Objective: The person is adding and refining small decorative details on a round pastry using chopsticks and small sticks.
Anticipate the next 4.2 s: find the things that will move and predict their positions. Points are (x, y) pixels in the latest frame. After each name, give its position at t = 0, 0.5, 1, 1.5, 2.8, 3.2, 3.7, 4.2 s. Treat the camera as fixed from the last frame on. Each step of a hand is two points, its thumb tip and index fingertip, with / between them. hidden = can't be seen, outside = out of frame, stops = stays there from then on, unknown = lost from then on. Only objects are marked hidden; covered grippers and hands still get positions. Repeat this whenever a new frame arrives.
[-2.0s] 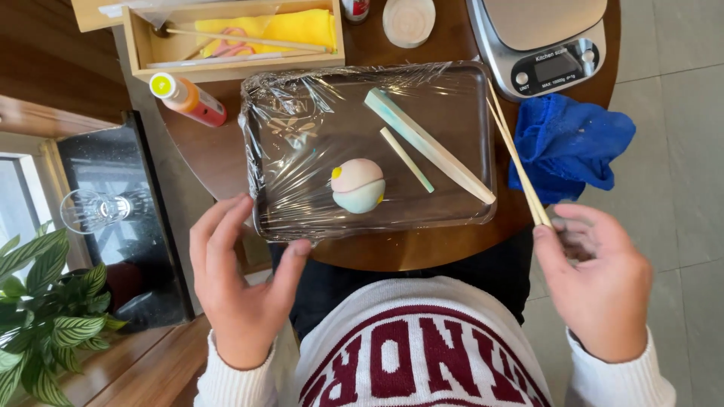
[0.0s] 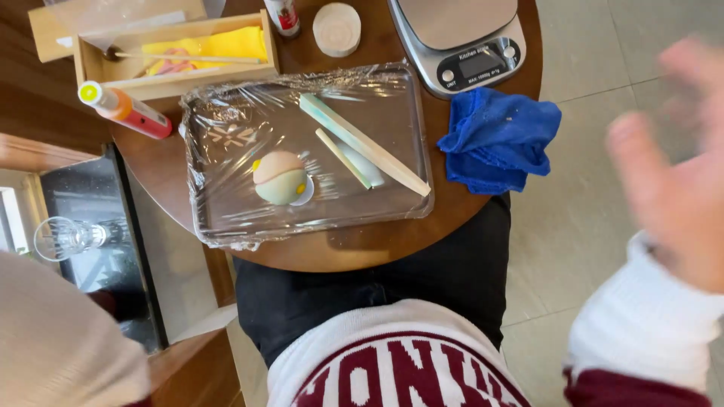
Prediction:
pair of wooden chopsticks: hidden (330, 307) (445, 252) (480, 74) (455, 185) (477, 191) (487, 198) (485, 200)
right hand: (592, 151)/(618, 108) (496, 159)/(502, 114) (508, 319)/(525, 256) (444, 66)/(440, 69) (395, 187)/(391, 185) (406, 187)/(404, 194) (441, 178)/(429, 186) (443, 181)/(432, 186)

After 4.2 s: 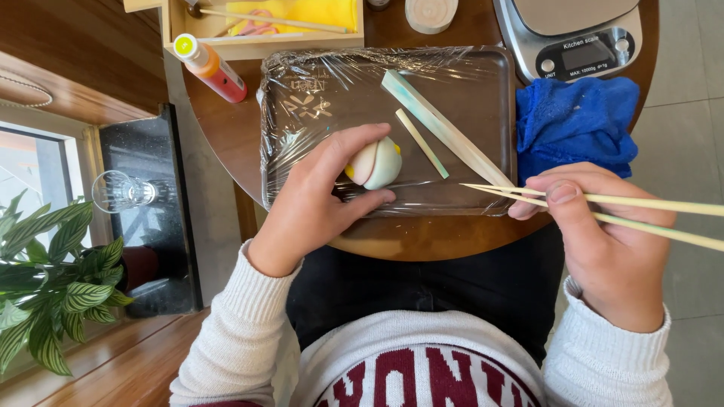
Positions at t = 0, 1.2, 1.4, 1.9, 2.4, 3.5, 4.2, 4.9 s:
pair of wooden chopsticks: (597, 208) (638, 255) (616, 266) (592, 222) (600, 212) (609, 218) (618, 223) (604, 224)
round pink and blue pastry: (373, 162) (411, 196) (408, 197) (374, 155) (358, 159) (363, 157) (364, 158) (359, 161)
left hand: (393, 196)/(384, 130) (451, 237)/(416, 155) (449, 228)/(412, 161) (384, 176)/(375, 122) (363, 195)/(347, 116) (389, 197)/(336, 107) (395, 186)/(317, 100) (392, 174)/(357, 136)
right hand: (552, 181)/(531, 185) (694, 262)/(647, 247) (640, 269)/(629, 269) (609, 205)/(586, 203) (608, 193)/(588, 189) (621, 202)/(587, 197) (616, 199)/(587, 195) (612, 201)/(581, 198)

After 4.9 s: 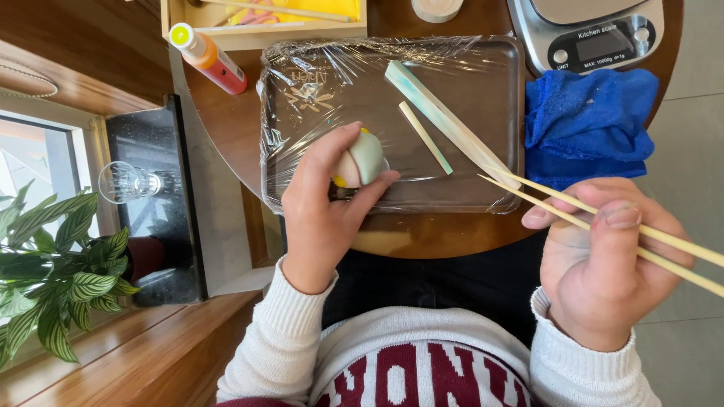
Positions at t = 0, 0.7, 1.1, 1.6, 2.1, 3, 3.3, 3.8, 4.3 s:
pair of wooden chopsticks: (611, 228) (605, 280) (581, 297) (577, 312) (581, 295) (571, 340) (570, 334) (558, 344) (549, 342)
round pink and blue pastry: (356, 158) (380, 220) (389, 231) (385, 241) (378, 241) (381, 262) (387, 252) (382, 261) (381, 263)
small clear plastic cup: hidden (435, 248) (443, 266) (442, 270) (434, 260) (436, 283) (429, 234) (434, 304) (432, 305)
left hand: (391, 172)/(354, 133) (418, 289)/(379, 196) (422, 306)/(391, 205) (415, 313)/(386, 222) (413, 305)/(382, 222) (411, 330)/(384, 250) (435, 282)/(392, 249) (394, 341)/(384, 241) (397, 341)/(384, 247)
right hand: (620, 204)/(587, 200) (635, 275)/(595, 256) (593, 293)/(569, 277) (590, 314)/(554, 289) (597, 288)/(569, 276) (631, 369)/(582, 330) (608, 351)/(581, 316) (613, 372)/(572, 341) (588, 368)/(548, 329)

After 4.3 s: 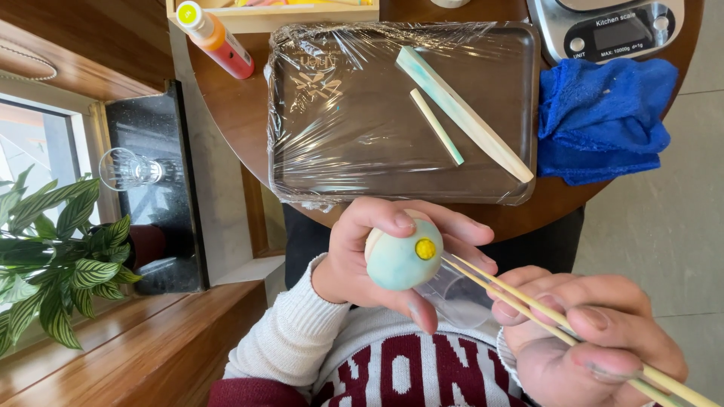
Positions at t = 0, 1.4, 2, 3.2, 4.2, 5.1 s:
pair of wooden chopsticks: (577, 333) (571, 332) (592, 330) (704, 178) (660, 224) (608, 279)
round pink and blue pastry: (404, 251) (404, 252) (399, 253) (383, 140) (387, 185) (431, 250)
small clear plastic cup: (458, 294) (455, 294) (455, 294) hidden (431, 170) (484, 214)
left hand: (418, 331)/(410, 234) (418, 332)/(410, 235) (416, 334)/(406, 235) (403, 164)/(402, 116) (420, 197)/(400, 156) (464, 255)/(452, 242)
right hand: (619, 360)/(575, 320) (606, 349)/(566, 320) (659, 365)/(606, 330) (676, 145)/(644, 154) (709, 210)/(655, 213) (655, 260)/(601, 264)

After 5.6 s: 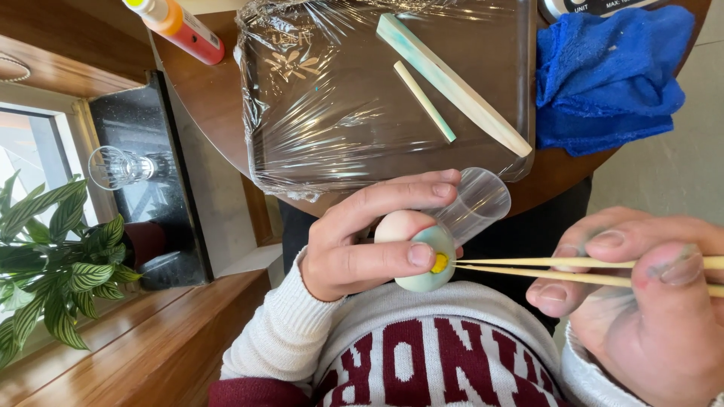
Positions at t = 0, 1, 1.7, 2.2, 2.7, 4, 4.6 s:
pair of wooden chopsticks: (605, 271) (598, 272) (599, 277) (597, 278) (594, 276) (589, 275) (589, 275)
round pink and blue pastry: (415, 251) (415, 255) (414, 264) (414, 271) (413, 273) stops
small clear plastic cup: (472, 206) (470, 206) (476, 215) stops
left hand: (444, 253)/(434, 246) (433, 262)/(436, 245) (429, 283)/(445, 216) (427, 290)/(444, 222) (426, 295)/(443, 222) (426, 299)/(433, 259) (423, 302)/(437, 232)
right hand: (659, 249)/(598, 260) (650, 248)/(589, 256) (649, 250)/(587, 260) (642, 249)/(585, 262) (639, 248)/(584, 260) (625, 248)/(575, 263) (623, 251)/(579, 268)

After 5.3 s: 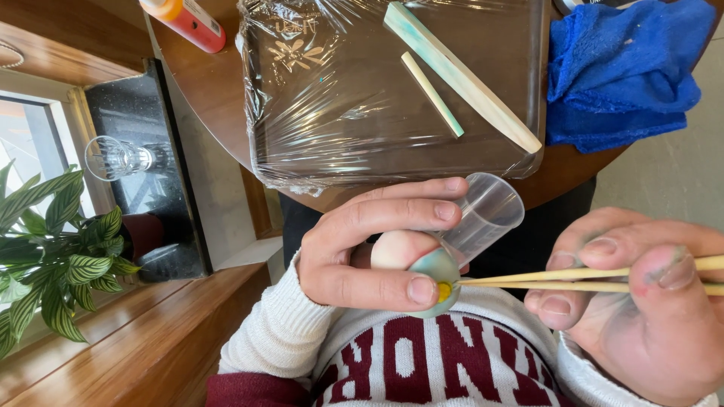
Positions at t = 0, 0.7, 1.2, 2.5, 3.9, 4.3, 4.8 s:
pair of wooden chopsticks: (602, 279) (605, 281) (604, 278) outside outside (657, 198) (629, 176)
round pink and blue pastry: (415, 274) (417, 273) (416, 269) (282, 205) (346, 223) (330, 218) (348, 145)
small clear plastic cup: (483, 216) (484, 215) (482, 212) (330, 157) (404, 181) (386, 181) hidden
left hand: (427, 299)/(444, 225) (430, 298)/(447, 221) (430, 294)/(445, 216) (270, 200)/(281, 159) (394, 222)/(353, 212) (379, 222)/(330, 207) (326, 160)/(374, 127)
right hand: (652, 253)/(592, 263) (661, 253)/(599, 265) (663, 253)/(602, 261) outside outside outside/(670, 184) (649, 156)/(605, 162)

